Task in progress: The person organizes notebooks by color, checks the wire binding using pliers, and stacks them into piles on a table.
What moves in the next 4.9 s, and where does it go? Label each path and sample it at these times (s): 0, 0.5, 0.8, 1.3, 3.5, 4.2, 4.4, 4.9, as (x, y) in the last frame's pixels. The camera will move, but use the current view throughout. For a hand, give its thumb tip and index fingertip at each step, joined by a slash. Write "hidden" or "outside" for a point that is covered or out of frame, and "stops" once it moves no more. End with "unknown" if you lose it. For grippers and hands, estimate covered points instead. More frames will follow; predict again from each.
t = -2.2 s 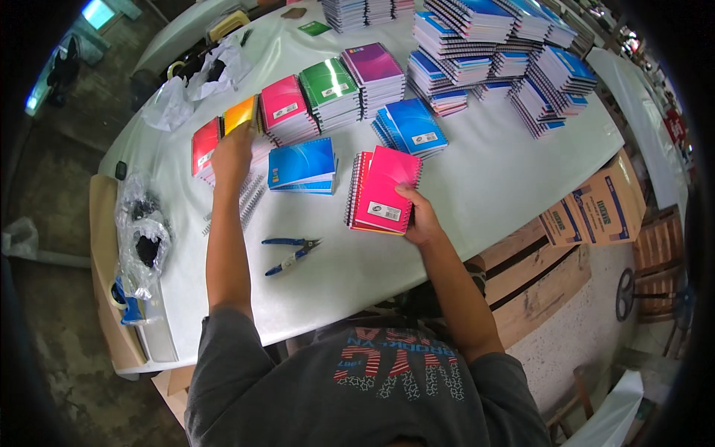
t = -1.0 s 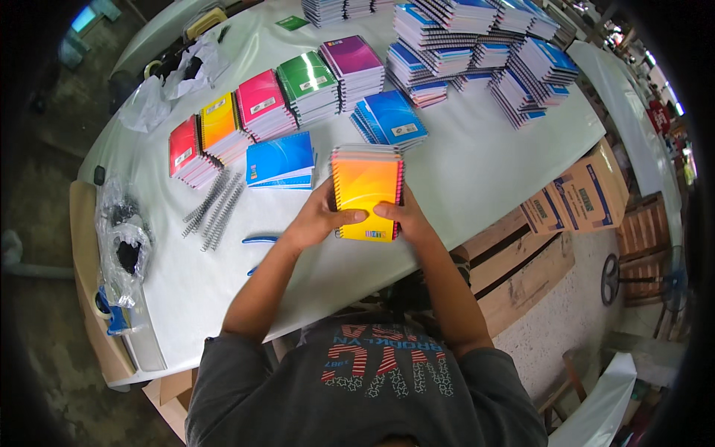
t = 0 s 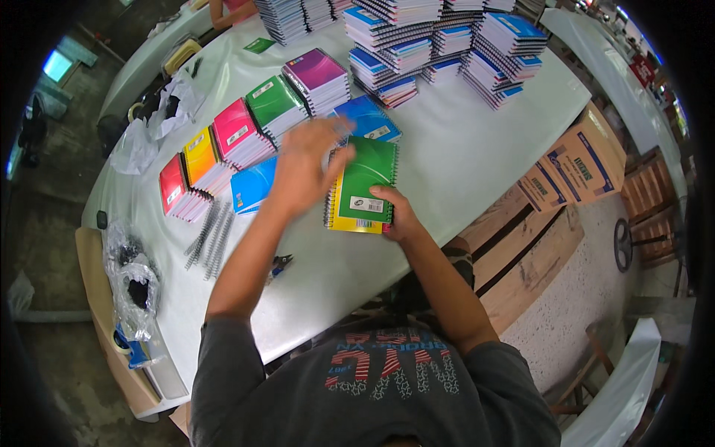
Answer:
bundle of assorted spiral notebooks: (360, 192) (349, 198) (344, 194) (359, 190) (423, 179) (391, 177) (368, 187) (369, 197)
green spiral notebook: (368, 179) (354, 182) (263, 96) (259, 105) stops
blue spiral notebooks: (369, 120) (369, 120) (369, 120) (369, 120) (354, 132) (303, 121) (265, 122) (346, 188)
yellow spiral notebook: (349, 223) (341, 229) (339, 194) (364, 190) hidden (405, 178) (371, 187) (368, 232)
left hand: (346, 158)/(347, 131) (350, 156)/(336, 143) (257, 76)/(249, 76) (323, 86)/(318, 68) (346, 167)/(350, 149) (299, 132)/(286, 129) (251, 140)/(247, 132) (317, 184)/(297, 182)
right hand: (372, 189)/(355, 178) (367, 193)/(354, 176) (358, 202)/(355, 175) (374, 190)/(356, 177) (434, 178)/(393, 158) (417, 183)/(390, 163) (385, 189)/(369, 174) (369, 193)/(359, 176)

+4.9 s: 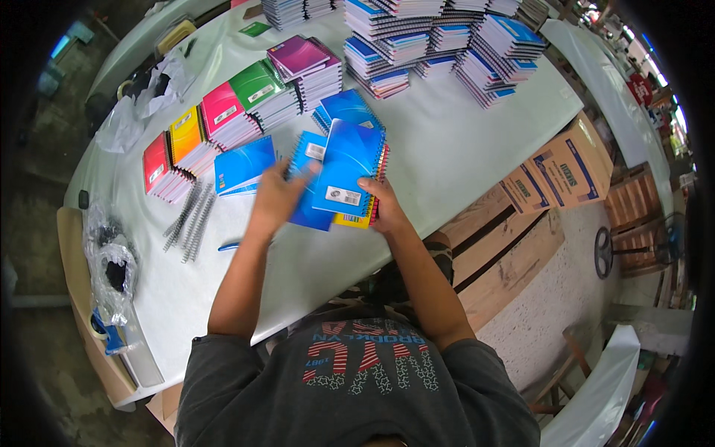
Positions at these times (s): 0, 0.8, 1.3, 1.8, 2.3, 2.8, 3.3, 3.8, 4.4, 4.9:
bundle of assorted spiral notebooks: (360, 184) (344, 190) (346, 184) (347, 185) (466, 96) (537, 13) (540, 19) (530, 28) stops
left hand: (309, 166)/(289, 164) (339, 219)/(311, 159) (348, 216)/(315, 163) (347, 219)/(333, 183) (457, 147)/(423, 113) (415, 202)/(413, 185) (415, 205)/(416, 192) (415, 206)/(417, 193) (414, 204)/(416, 191) (419, 197)/(418, 187)
right hand: (361, 180)/(351, 163) (338, 225)/(357, 155) (335, 219)/(359, 155) (346, 213)/(365, 164) (497, 139)/(478, 124) (557, 24)/(548, 36) (567, 33)/(551, 47) (553, 31)/(544, 48) (549, 32)/(557, 46) (583, 63)/(586, 76)

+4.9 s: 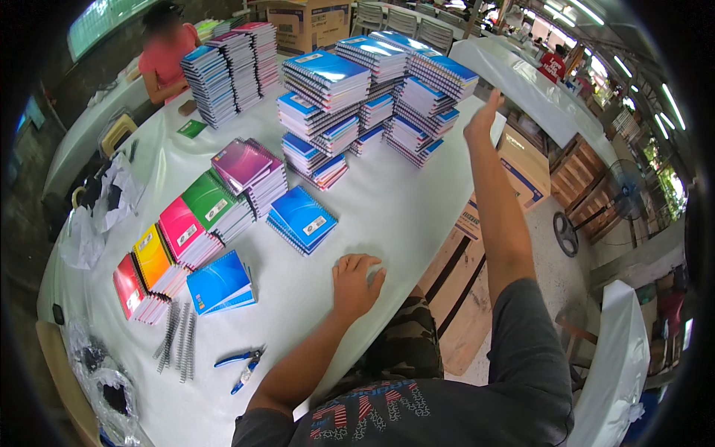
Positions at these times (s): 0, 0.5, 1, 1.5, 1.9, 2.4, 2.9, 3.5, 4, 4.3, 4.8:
bundle of assorted spiral notebooks: hidden hidden hidden hidden hidden hidden (238, 149) (313, 305) (314, 297) (322, 304) (328, 309)
left hand: (381, 272)/(377, 263) (364, 268)/(362, 258) (285, 349)/(278, 338) (199, 356)/(184, 345) (236, 312)/(225, 296) (246, 202)/(242, 175) (224, 167)/(221, 148) (288, 277)/(283, 263) (218, 217)/(204, 197) (298, 297)/(281, 274) (310, 302)/(299, 284)
right hand: (496, 89)/(501, 96) (365, 264)/(375, 236) (353, 277)/(354, 254) (339, 280)/(339, 262) (242, 246)/(254, 235) (255, 240)/(258, 231) (330, 227)/(327, 219) (372, 275)/(363, 266) (327, 304)/(327, 276) (351, 314)/(356, 283) (345, 315)/(355, 295)

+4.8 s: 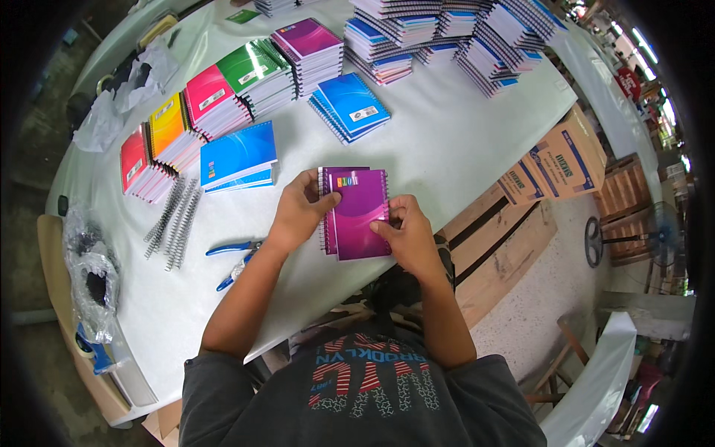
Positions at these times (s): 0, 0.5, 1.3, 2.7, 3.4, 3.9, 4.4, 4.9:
bundle of assorted spiral notebooks: (355, 212) (342, 175) (354, 178) (350, 186) (339, 199) (343, 190) (345, 207) (328, 199)
green spiral notebook: (248, 66) (248, 66) (352, 163) hidden hidden hidden hidden hidden
yellow spiral notebook: (168, 123) (168, 123) (168, 123) (168, 123) (168, 123) (171, 117) (312, 146) (314, 215)
pink spiral notebook: (209, 92) (209, 92) (209, 92) (355, 173) (338, 194) hidden hidden hidden
pink spiral notebook: hidden hidden hidden (206, 95) (290, 132) (352, 186) (355, 207) (368, 203)
left hand: (338, 198)/(330, 177) (283, 83)/(265, 55) (290, 103)/(262, 73) (303, 190)/(287, 179) (274, 136)/(276, 122) (175, 144)/(170, 129) (253, 149)/(255, 135) (329, 227)/(301, 173)
right hand: (373, 225)/(390, 206) (352, 178)/(342, 165) (364, 177)/(359, 159) (366, 180)/(357, 162) (371, 172)/(348, 171) (373, 175)/(351, 174) (379, 169)/(352, 169) (347, 226)/(355, 156)

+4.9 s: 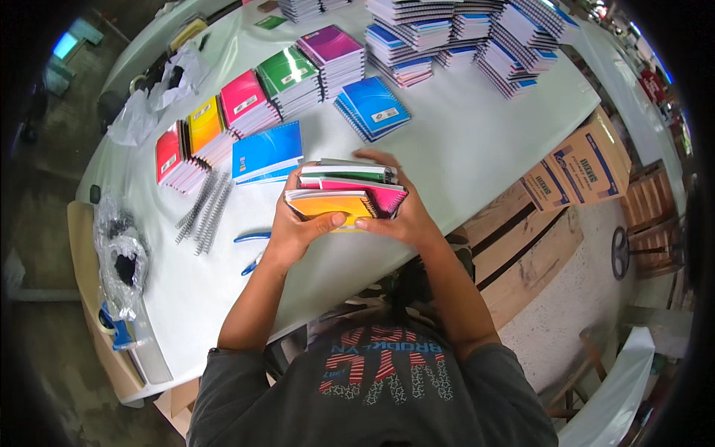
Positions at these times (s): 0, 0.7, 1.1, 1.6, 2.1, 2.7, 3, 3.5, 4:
bundle of assorted spiral notebooks: (346, 193) (349, 197) (350, 201) (358, 186) (360, 192) (358, 188) (361, 191) (368, 180) (376, 181)
yellow spiral notebook: (332, 207) (344, 217) (333, 213) (353, 187) (388, 157) (406, 154) hidden hidden hidden
red spiral notebook: (169, 151) (169, 151) (169, 151) (175, 130) (352, 197) (349, 192) (341, 238) hidden hidden
purple spiral notebook: (331, 45) (331, 45) (331, 45) (331, 45) (331, 45) (338, 49) (364, 187) (372, 202) (364, 161)
left hand: (345, 218)/(322, 169) (360, 228)/(329, 187) (353, 223)/(327, 183) (159, 150)/(159, 144) (310, 122)/(321, 90) (316, 73)/(324, 54) (338, 215)/(317, 159) (377, 213)/(346, 166) (362, 186)/(344, 161)
right hand: (363, 218)/(372, 154) (352, 228)/(359, 178) (355, 222)/(352, 180) (379, 176)/(361, 174) (381, 181)/(359, 176) (390, 173)/(360, 171) (381, 183)/(360, 166) (367, 210)/(392, 155) (418, 177)/(411, 164)

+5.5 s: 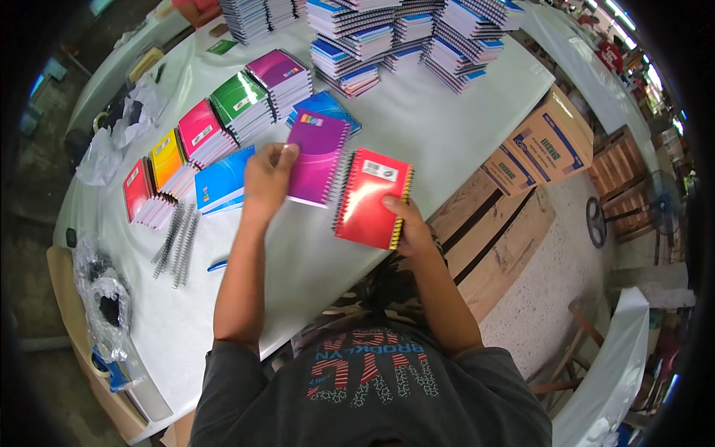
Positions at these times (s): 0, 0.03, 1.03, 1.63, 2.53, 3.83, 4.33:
bundle of assorted spiral notebooks: (374, 199) (380, 197) (397, 192) (372, 196) (416, 124) (427, 89) (427, 89)
red spiral notebook: (372, 199) (379, 197) (372, 166) hidden hidden hidden hidden
purple spiral notebook: (314, 158) (306, 159) (293, 187) (293, 187) (293, 187) (293, 187) (336, 184)
blue spiral notebook: (332, 110) (332, 110) (402, 191) (373, 220) (422, 120) (432, 82) (432, 82)
left hand: (302, 153)/(301, 154) (296, 148)/(295, 149) (375, 230)/(392, 209) (368, 230)/(349, 180) (403, 170)/(376, 152) (353, 176)/(344, 147) (322, 193)/(313, 178)
right hand: (388, 199)/(373, 186) (393, 198)/(378, 186) (416, 187)/(392, 176) (366, 235)/(379, 181) (441, 147)/(426, 144) (440, 103)/(453, 109) (350, 180)/(332, 175)

